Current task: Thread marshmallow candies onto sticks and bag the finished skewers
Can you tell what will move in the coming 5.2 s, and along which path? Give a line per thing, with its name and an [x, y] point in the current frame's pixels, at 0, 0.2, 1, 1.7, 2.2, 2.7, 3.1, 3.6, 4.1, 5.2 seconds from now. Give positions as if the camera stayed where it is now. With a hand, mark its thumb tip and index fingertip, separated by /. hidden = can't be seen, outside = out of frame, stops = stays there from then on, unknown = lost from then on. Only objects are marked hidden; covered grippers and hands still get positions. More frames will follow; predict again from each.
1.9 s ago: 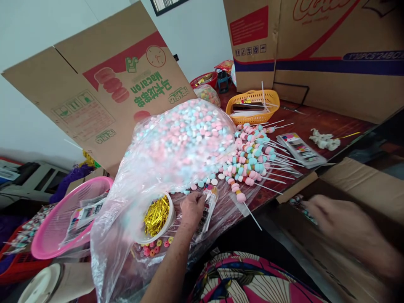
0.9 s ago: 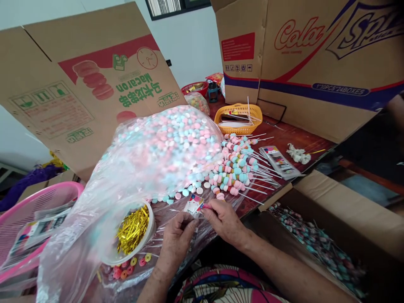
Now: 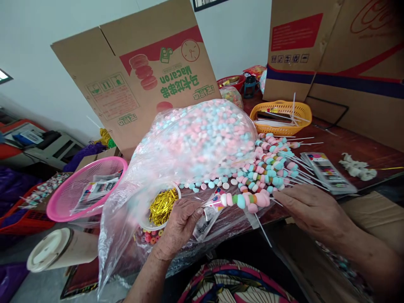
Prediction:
clear printed candy bag: [210, 208] [213, 207] [225, 225] [217, 227] [223, 224] [215, 226] [221, 223] [214, 226] [212, 226] [210, 241]
pink and blue marshmallow skewer: [246, 200] [247, 206] [242, 223] [232, 222] [231, 225] [229, 224] [230, 224] [222, 226] [219, 225] [215, 240]
left hand: [201, 212]/[207, 208] [206, 215]/[211, 214] [243, 250]/[232, 227] [225, 248]/[220, 235] [230, 229]/[223, 224] [222, 251]/[218, 227] [219, 223]/[216, 214] [223, 254]/[223, 209] [219, 248]/[212, 228] [220, 270]/[217, 256]
right hand: [289, 201]/[268, 198] [289, 204]/[270, 204] [268, 216]/[259, 222] [264, 215]/[249, 215] [254, 228]/[250, 236] [261, 222]/[251, 220] [249, 228]/[251, 239] [248, 223]/[242, 228] [239, 223]/[239, 230] [237, 225]/[237, 232]

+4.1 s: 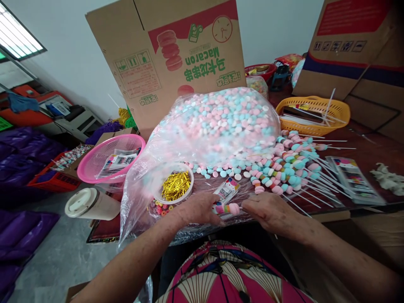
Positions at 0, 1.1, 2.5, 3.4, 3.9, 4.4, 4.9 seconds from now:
clear printed candy bag: [221, 209] [219, 220] [217, 210] [213, 210] [218, 211] [215, 211] [206, 216]
pink and blue marshmallow skewer: [228, 209] [224, 219] [221, 209] [215, 210] [220, 210] [217, 211] [207, 216]
left hand: [227, 228]/[220, 210] [227, 244]/[224, 234] [209, 214]/[213, 199] [217, 216]/[217, 213] [229, 223]/[224, 221] [224, 229]/[223, 218] [211, 211]/[216, 206]
right hand: [249, 210]/[248, 216] [249, 210]/[247, 216] [244, 203]/[245, 211] [231, 207]/[235, 214] [228, 214]/[229, 219] [228, 207]/[234, 217] [227, 200]/[231, 208]

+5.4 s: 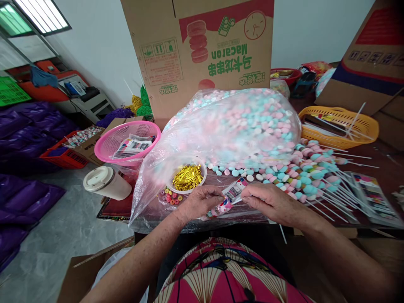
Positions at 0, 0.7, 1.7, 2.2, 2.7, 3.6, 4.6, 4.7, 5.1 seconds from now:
clear printed candy bag: [220, 207] [221, 200] [206, 216] [164, 226] [163, 224] [192, 219] [219, 177] [231, 182] [277, 184]
pink and blue marshmallow skewer: [220, 208] [221, 202] [182, 216] [165, 222] [163, 220] [192, 217] [219, 178] [230, 184] [277, 184]
gold twist tie: hidden hidden hidden hidden [187, 170] [198, 198] [219, 200] [221, 200] hidden
left hand: [228, 200]/[228, 202] [227, 200]/[228, 207] [205, 227]/[206, 231] [169, 209]/[172, 215] [166, 203]/[169, 208] [200, 202]/[198, 211] [217, 187]/[225, 201] [219, 188]/[228, 199] [262, 201]/[252, 208]
right hand: [243, 197]/[245, 206] [238, 190]/[235, 188] [213, 220]/[214, 224] [186, 179]/[188, 180] [193, 174]/[188, 174] [200, 202]/[196, 206] [227, 190]/[232, 203] [224, 193]/[230, 205] [264, 193]/[261, 192]

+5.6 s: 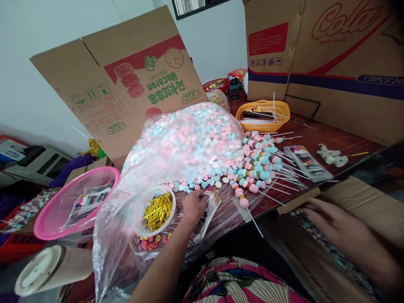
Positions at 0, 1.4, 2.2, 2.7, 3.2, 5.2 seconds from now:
clear printed candy bag: [209, 210] [211, 197] [217, 203] [206, 204] [206, 208] [196, 199]
pink and blue marshmallow skewer: hidden hidden hidden [250, 188] [238, 208] [218, 207]
left hand: [207, 196]/[206, 198] [213, 208]/[212, 203] [211, 212]/[211, 221] [194, 212]/[199, 212] [196, 213]/[199, 216] [207, 221]/[205, 210]

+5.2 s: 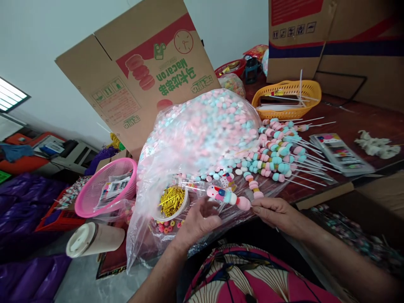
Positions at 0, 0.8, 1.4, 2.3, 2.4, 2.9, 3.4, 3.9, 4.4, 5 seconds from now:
clear printed candy bag: [205, 189] [193, 191] [189, 180] [182, 188] [183, 189] [186, 188] [186, 189] [204, 191] [206, 206] [216, 212]
pink and blue marshmallow skewer: [229, 198] [214, 199] [211, 199] [205, 205] [206, 201] [210, 198] [207, 199] [216, 188] [224, 205] [228, 214]
left hand: [217, 211]/[215, 200] [182, 178]/[197, 186] [190, 174]/[201, 180] [174, 177]/[185, 168] [178, 176]/[186, 169] [186, 173]/[198, 176] [182, 176]/[189, 174] [210, 199]/[215, 199] [209, 210]/[208, 210] [225, 222]/[218, 218]
right hand: [252, 207]/[257, 221] [238, 210]/[230, 208] [230, 209]/[233, 220] [226, 214]/[230, 227] [228, 211]/[229, 222] [236, 207]/[230, 203] [231, 212]/[226, 215] [235, 202]/[232, 208] [252, 209]/[249, 212] [253, 213]/[245, 216]

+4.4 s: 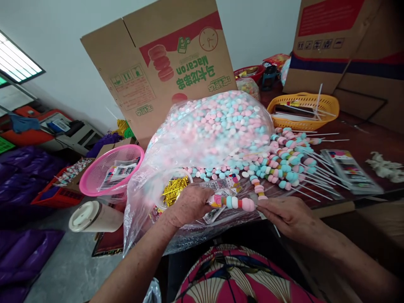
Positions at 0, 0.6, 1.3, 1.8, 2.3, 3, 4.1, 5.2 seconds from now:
clear printed candy bag: [213, 201] [223, 208] [221, 206] [218, 212] [221, 207] [225, 205] [225, 210] [233, 212]
pink and blue marshmallow skewer: [232, 203] [235, 211] [236, 207] [234, 211] [237, 210] [242, 207] [240, 208] [239, 213]
left hand: [215, 205]/[215, 205] [231, 219]/[224, 213] [229, 219]/[226, 204] [222, 233]/[221, 222] [219, 204]/[214, 203] [231, 219]/[229, 205] [232, 222]/[224, 211] [247, 230]/[238, 218]
right hand: [261, 210]/[256, 213] [262, 214]/[252, 216] [256, 209]/[259, 218] [272, 208]/[259, 209] [267, 213]/[265, 219] [273, 205]/[263, 209] [263, 207]/[268, 217] [253, 214]/[257, 221]

